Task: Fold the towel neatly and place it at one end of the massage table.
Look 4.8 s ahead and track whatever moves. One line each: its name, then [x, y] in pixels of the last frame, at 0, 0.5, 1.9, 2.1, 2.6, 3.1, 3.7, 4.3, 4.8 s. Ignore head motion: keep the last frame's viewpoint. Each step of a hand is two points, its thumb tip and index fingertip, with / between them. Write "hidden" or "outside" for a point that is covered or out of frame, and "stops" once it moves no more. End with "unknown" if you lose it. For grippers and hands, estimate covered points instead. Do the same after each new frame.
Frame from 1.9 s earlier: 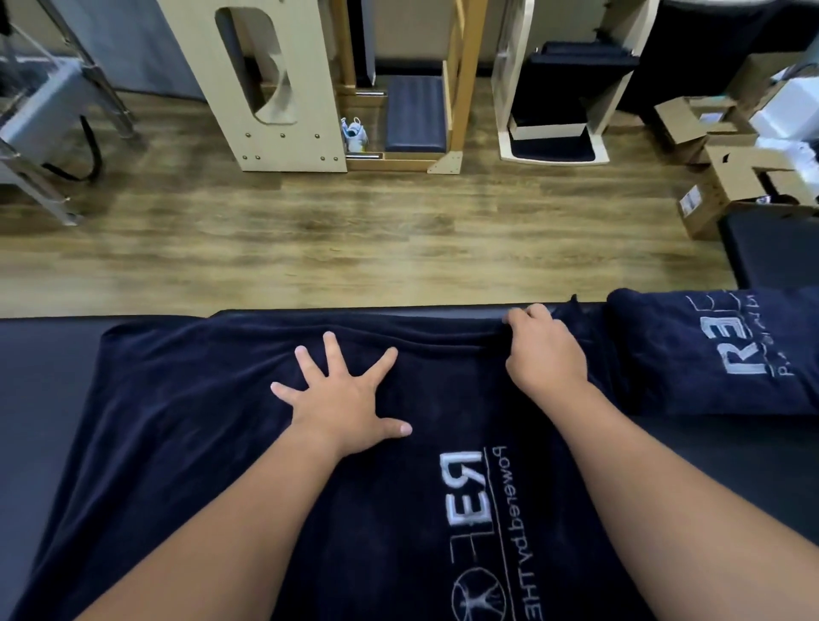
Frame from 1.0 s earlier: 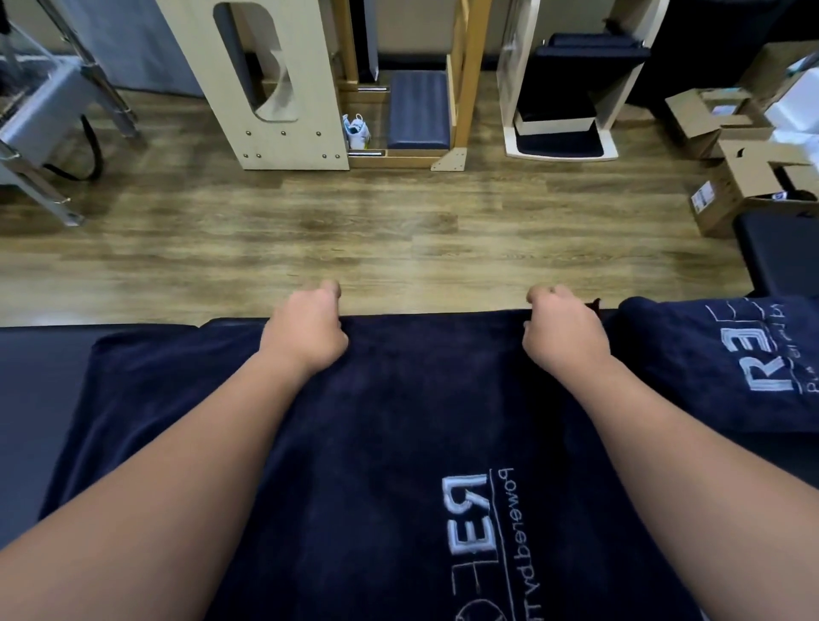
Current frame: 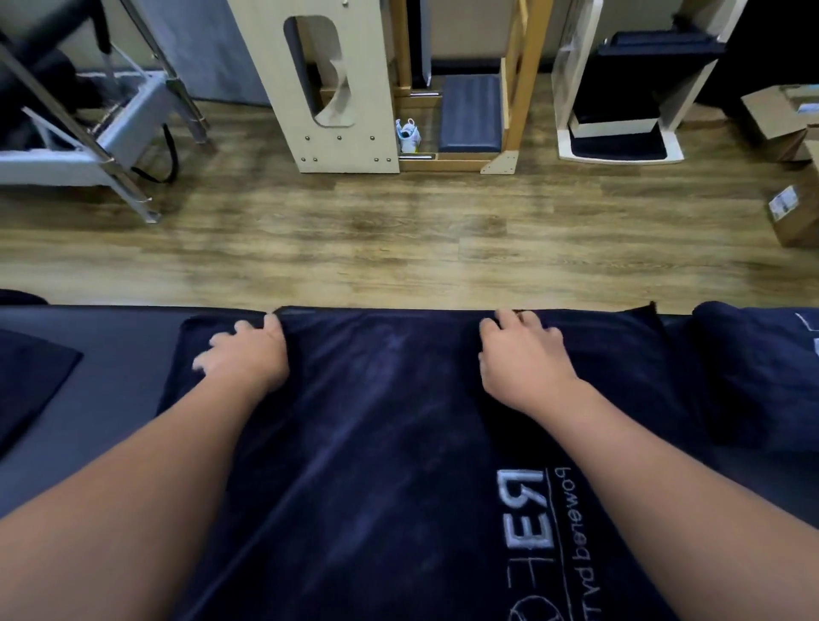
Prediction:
navy towel with white logo: [429, 493] [396, 478] [387, 482] [385, 505] [382, 609] outside outside [391, 553] [390, 451]
left hand: [269, 360]/[265, 322] [198, 312]/[190, 315] [287, 391]/[280, 346] [267, 441]/[257, 387] outside outside outside [175, 519]/[186, 522] [279, 559]/[269, 520]
right hand: [490, 354]/[491, 331] [462, 323]/[456, 318] [392, 384]/[412, 342] [431, 468]/[467, 416] outside outside outside [691, 599]/[657, 595] [534, 554]/[520, 531]

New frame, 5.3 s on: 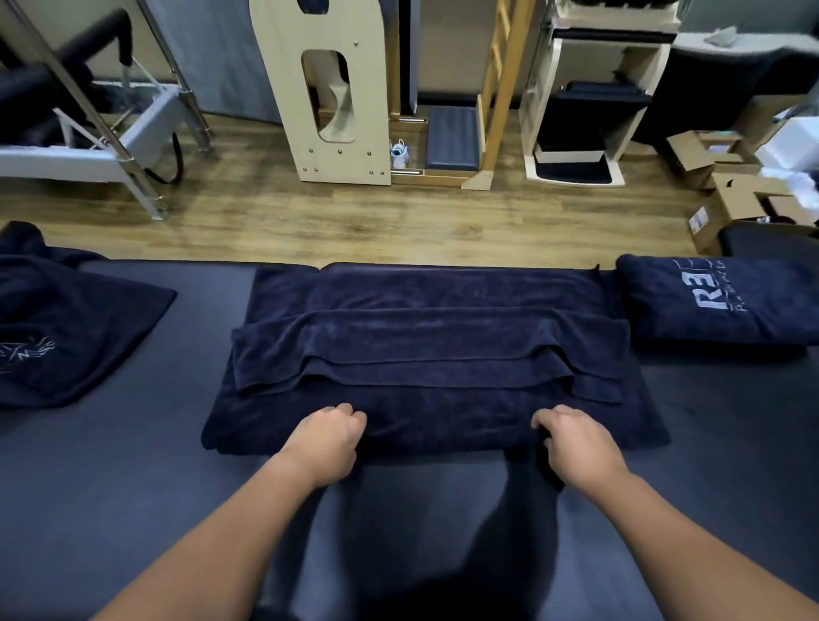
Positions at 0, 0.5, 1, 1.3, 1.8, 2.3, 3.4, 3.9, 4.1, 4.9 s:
navy towel with white logo: [435, 361] [452, 445] [449, 444] [449, 440] [439, 419] [442, 424] [334, 452] [327, 457] [335, 455] [517, 442]
left hand: [342, 439]/[350, 435] [342, 551]/[348, 537] [298, 465]/[285, 416] [268, 392]/[273, 383] [322, 357]/[304, 330] [295, 408]/[282, 378] [182, 528]/[158, 567] [171, 590]/[153, 597] [208, 547]/[178, 551] [520, 496]/[513, 445]
right hand: [554, 436]/[535, 425] [585, 549]/[563, 528] [595, 474]/[595, 423] [614, 401]/[609, 383] [542, 358]/[541, 345] [558, 351]/[563, 332] [249, 351]/[239, 353] [247, 367]/[234, 374] [238, 360]/[226, 368] [480, 283]/[464, 292]

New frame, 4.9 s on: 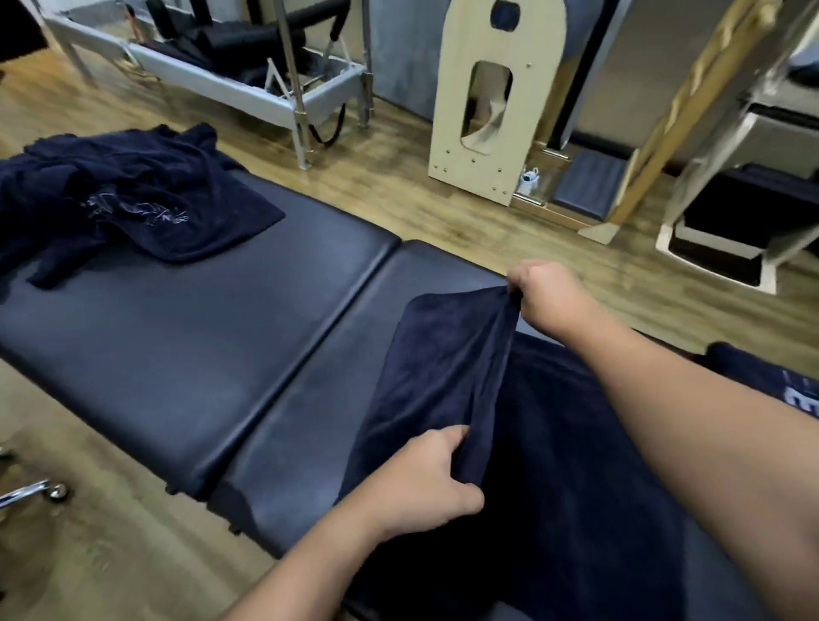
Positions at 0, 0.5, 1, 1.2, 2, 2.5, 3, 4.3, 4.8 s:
navy towel with white logo: [505, 455] [594, 480] [593, 483] [581, 477] [581, 471] [576, 484] [609, 472] [604, 409] [723, 512]
left hand: [479, 492]/[496, 447] [683, 618]/[678, 571] [500, 488]/[477, 433] [502, 461]/[483, 397] [517, 488]/[512, 446] [406, 551]/[456, 507] [458, 472]/[482, 456] [530, 398]/[512, 347] [626, 497]/[605, 423]
right hand: [539, 299]/[520, 300] [702, 393]/[675, 387] [550, 520]/[569, 454] [597, 506]/[636, 469] [543, 489]/[572, 434] outside/[615, 599] [699, 577]/[682, 539] [614, 443]/[660, 417] [739, 562]/[788, 541]

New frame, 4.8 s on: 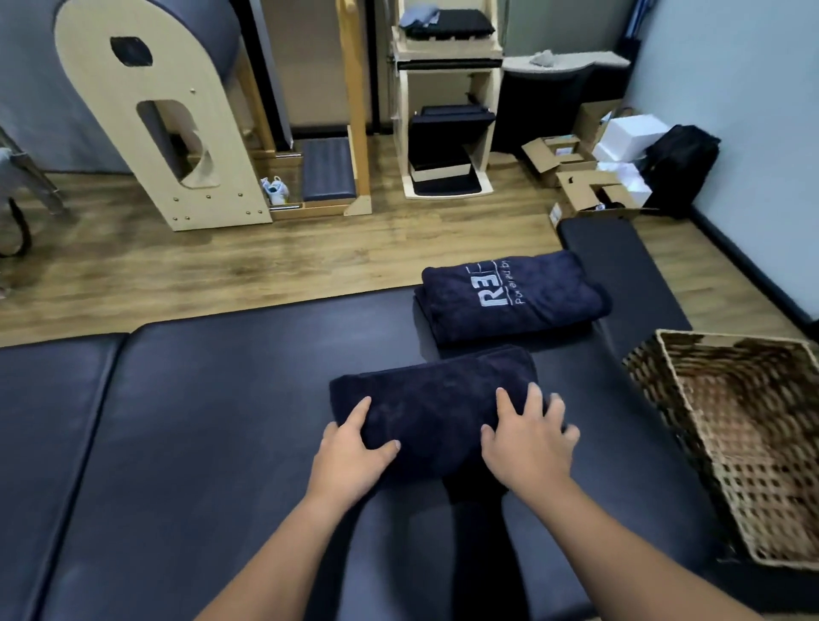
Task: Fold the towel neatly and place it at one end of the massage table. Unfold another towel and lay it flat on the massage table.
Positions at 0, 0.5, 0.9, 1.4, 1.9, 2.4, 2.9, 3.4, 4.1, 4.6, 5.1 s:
navy towel with white logo: [435, 410] [551, 369] [555, 366] [503, 395] stops
left hand: [397, 438]/[365, 390] [507, 396]/[470, 351] [485, 386]/[454, 360] [368, 569]/[362, 595] outside outside outside outside outside outside outside
right hand: [483, 423]/[503, 385] [550, 384]/[583, 353] [549, 383]/[573, 355] [435, 510]/[429, 456] outside outside outside outside outside outside outside

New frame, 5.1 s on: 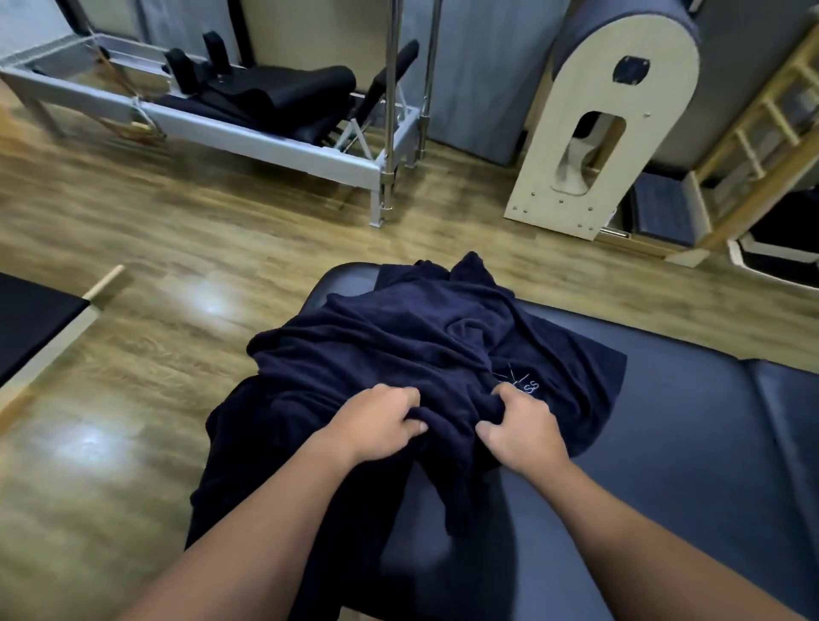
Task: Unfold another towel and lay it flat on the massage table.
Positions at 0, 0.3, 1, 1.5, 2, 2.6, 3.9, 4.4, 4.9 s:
navy towel with white logo: [435, 378] [460, 390] [589, 465] [576, 477] [554, 497] [598, 513] [796, 598] [808, 549] [804, 548]
left hand: [424, 420]/[409, 419] [510, 447]/[491, 448] [730, 533]/[696, 536] [638, 449]/[658, 413] [632, 439]/[639, 409] [766, 464]/[765, 461] outside outside outside
right hand: [482, 425]/[490, 399] [562, 456]/[566, 424] [776, 546]/[769, 523] [703, 498]/[692, 476] [646, 482]/[650, 483] [713, 523]/[708, 521] outside outside outside

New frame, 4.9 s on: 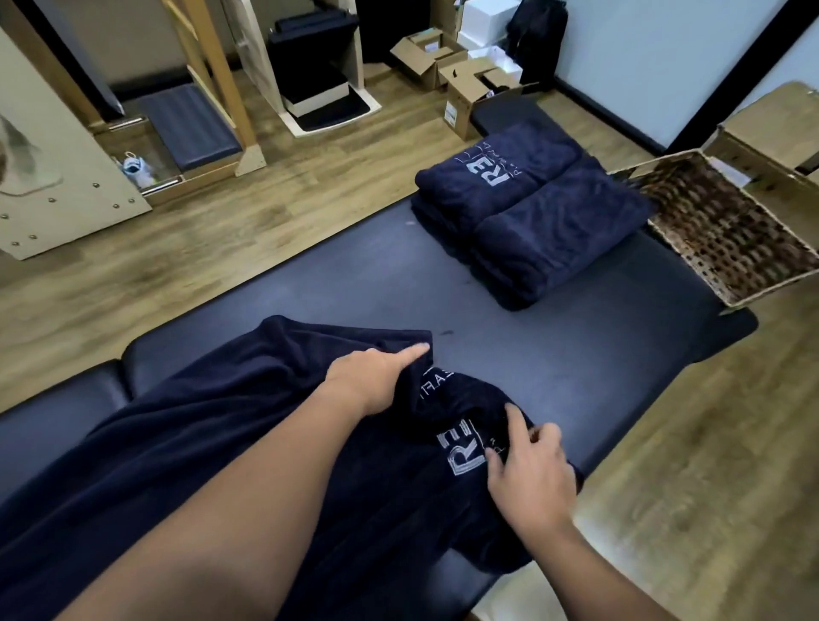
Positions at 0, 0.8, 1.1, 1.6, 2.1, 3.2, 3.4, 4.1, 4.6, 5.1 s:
navy towel with white logo: [294, 480] [300, 421] [275, 452] [187, 529] [152, 586] [265, 602] [275, 600] [227, 610] outside outside
left hand: [380, 378]/[426, 342] [384, 377]/[363, 332] [375, 395]/[367, 375] [322, 613]/[300, 612] outside outside outside outside outside outside
right hand: [488, 460]/[512, 421] [452, 390]/[467, 364] [462, 426]/[470, 385] [432, 548]/[438, 519] [499, 560]/[494, 558] [576, 512]/[549, 481] [540, 534]/[525, 499] outside outside outside

